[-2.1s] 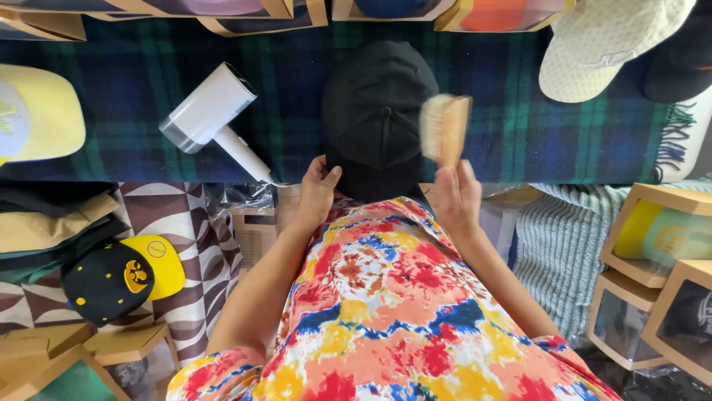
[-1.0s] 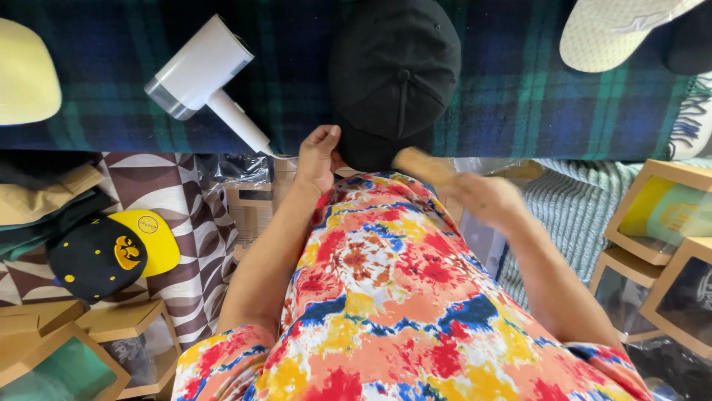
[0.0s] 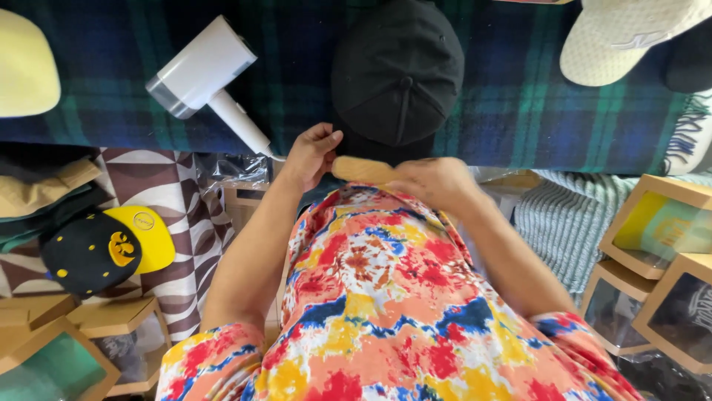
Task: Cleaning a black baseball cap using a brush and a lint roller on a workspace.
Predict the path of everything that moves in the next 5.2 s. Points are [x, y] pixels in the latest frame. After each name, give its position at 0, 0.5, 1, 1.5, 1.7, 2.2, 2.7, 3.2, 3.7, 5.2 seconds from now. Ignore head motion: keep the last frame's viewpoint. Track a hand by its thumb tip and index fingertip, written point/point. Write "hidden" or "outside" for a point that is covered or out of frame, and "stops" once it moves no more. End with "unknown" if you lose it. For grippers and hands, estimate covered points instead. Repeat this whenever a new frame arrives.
black baseball cap: [396, 82] [395, 82] [391, 92] [391, 85] [389, 88] [390, 88] [382, 91] [388, 91] stops
wooden bristle brush: [369, 172] [369, 164] [389, 159] [412, 146] [493, 76] [427, 152] [454, 113] [463, 111] [431, 96] [447, 13]
left hand: [341, 136]/[338, 138] [344, 145]/[344, 141] [345, 151]/[345, 144] [346, 147]/[346, 142] [345, 147]/[345, 142] [343, 152]/[345, 148] [340, 149]/[340, 148] [350, 148]/[349, 148] [343, 149]/[342, 151] [347, 147]/[347, 149]
right hand: [395, 184]/[396, 178] [387, 178]/[392, 172] [410, 169]/[426, 163] [436, 155]/[449, 157] [504, 113]/[527, 127] [442, 169]/[464, 173] [459, 141]/[432, 162] [464, 148]/[461, 142] [450, 132]/[460, 111] [472, 32]/[467, 38]

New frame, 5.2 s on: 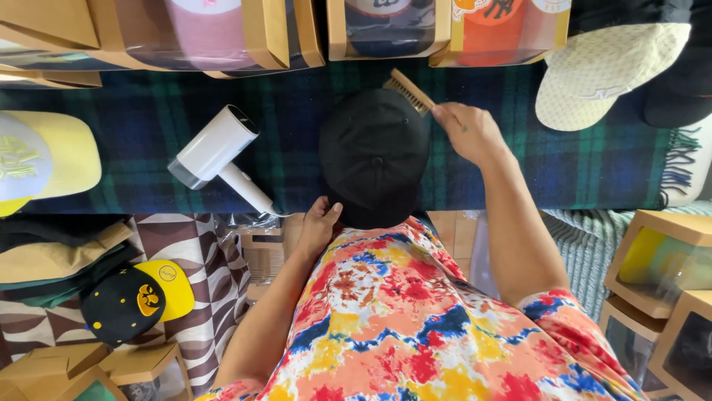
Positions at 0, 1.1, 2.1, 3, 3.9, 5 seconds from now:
black baseball cap: [374, 156] [369, 159] [368, 153] [371, 139] [370, 147] [364, 153]
wooden bristle brush: [413, 94] [413, 130] [420, 171] [379, 149] [347, 87] [331, 107]
left hand: [338, 203]/[339, 204] [337, 205]/[338, 206] [336, 202]/[336, 204] [356, 165]/[344, 163] [324, 79]/[321, 94] [310, 139]/[313, 125]
right hand: [435, 109]/[434, 111] [432, 167]/[438, 156] [429, 205]/[427, 200] [359, 202]/[358, 192] [357, 198]/[360, 195] [356, 202]/[361, 197]

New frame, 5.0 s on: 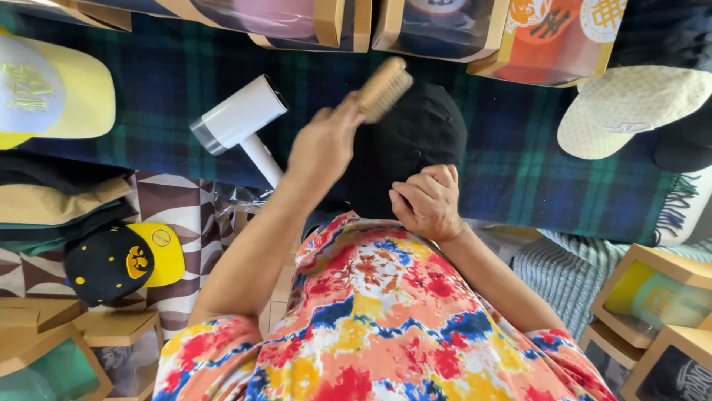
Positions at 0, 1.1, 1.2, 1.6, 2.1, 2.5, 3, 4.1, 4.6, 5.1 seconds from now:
black baseball cap: [406, 145] [402, 154] [396, 154] [395, 144] [394, 148] [397, 155] [393, 154] [408, 157] [394, 157] [402, 153]
wooden bristle brush: [380, 94] [367, 147] [342, 159] [413, 171] [408, 188] [351, 197] [343, 196] [305, 129] [437, 134] [470, 162]
left hand: [353, 122]/[359, 108] [353, 185]/[345, 159] [337, 188]/[330, 167] [390, 207]/[390, 180] [382, 215]/[383, 193] [341, 226]/[330, 202] [325, 205]/[319, 196] [314, 168]/[308, 173] [359, 190]/[343, 173] [360, 187]/[354, 177]
right hand: [390, 192]/[394, 189] [444, 106]/[442, 89] [444, 106]/[443, 89] [443, 107]/[440, 89] [444, 108]/[442, 92] [445, 109]/[443, 91] [441, 108]/[440, 91] [442, 161]/[441, 160] [447, 171]/[453, 169] [471, 194]/[449, 197]

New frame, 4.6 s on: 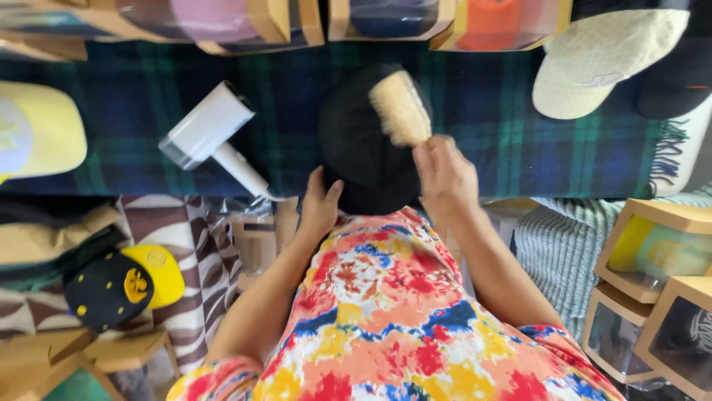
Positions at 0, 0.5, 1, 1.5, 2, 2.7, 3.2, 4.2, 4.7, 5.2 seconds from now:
black baseball cap: [369, 143] [376, 137] [375, 135] [376, 138] [292, 120] [415, 143] [413, 128] [425, 137] [424, 141] [423, 154]
wooden bristle brush: [403, 113] [444, 136] [475, 103] [467, 116] [467, 116] [467, 116] [467, 116] [406, 147] [399, 147] [406, 128]
left hand: [339, 181]/[322, 166] [339, 178]/[333, 169] [338, 179]/[333, 172] [321, 143]/[315, 125] [232, 127]/[235, 109] [381, 175]/[387, 181] [367, 139]/[348, 132] [385, 160]/[381, 142] [389, 170]/[381, 149] [395, 176]/[384, 156]
right hand: [418, 148]/[425, 146] [450, 168]/[429, 175] [472, 139]/[478, 122] [436, 101]/[406, 101] [342, 77]/[336, 72] [534, 134]/[493, 119] [496, 127]/[506, 121] [427, 159]/[428, 174] [420, 159]/[425, 170] [430, 149]/[430, 154]

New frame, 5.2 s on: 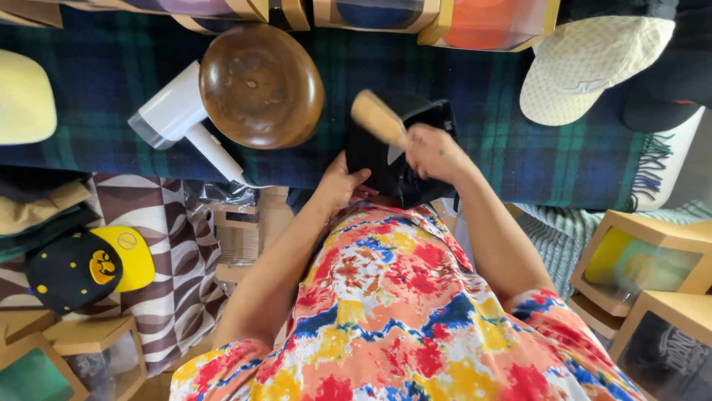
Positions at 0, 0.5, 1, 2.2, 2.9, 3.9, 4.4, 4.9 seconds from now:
wooden bristle brush: [382, 121] [404, 80] [423, 87] [360, 167] [417, 107] [355, 187] [369, 152] [378, 103]
left hand: [371, 171]/[362, 151] [369, 179]/[361, 160] [362, 183]/[359, 167] [374, 189]/[369, 176] [365, 185]/[358, 165] [368, 202]/[368, 182] [368, 191]/[362, 172] [364, 188]/[360, 172]
right hand: [405, 144]/[405, 150] [423, 108]/[422, 113] [428, 116]/[420, 123] [384, 182]/[389, 189] [429, 139]/[429, 143] [377, 195]/[385, 198] [392, 174]/[394, 181] [392, 128]/[397, 145]

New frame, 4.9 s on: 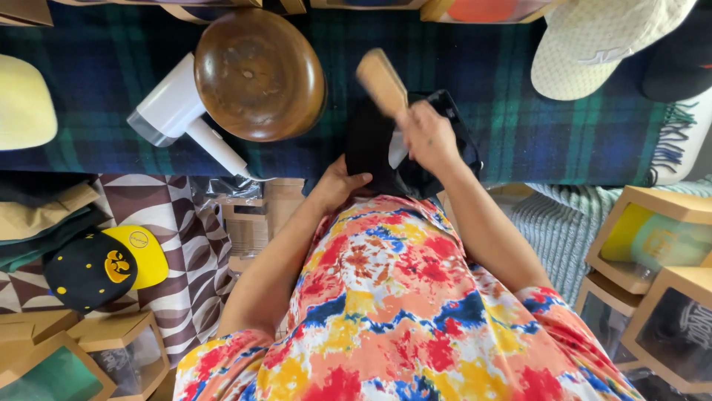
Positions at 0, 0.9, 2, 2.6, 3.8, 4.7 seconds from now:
black baseball cap: [407, 147] [402, 147] [418, 144] [409, 145] [402, 99] [404, 98]
wooden bristle brush: [385, 87] [418, 62] [361, 154] [446, 104] [494, 118] [477, 140]
left hand: [373, 176]/[368, 160] [374, 177]/[367, 151] [375, 179]/[371, 163] [397, 116]/[397, 94] [360, 140]/[361, 132] [366, 135]/[367, 128]
right hand: [400, 113]/[407, 129] [427, 92]/[427, 107] [382, 170]/[390, 171] [459, 134]/[452, 142] [494, 144]/[490, 161] [482, 163]/[494, 179]

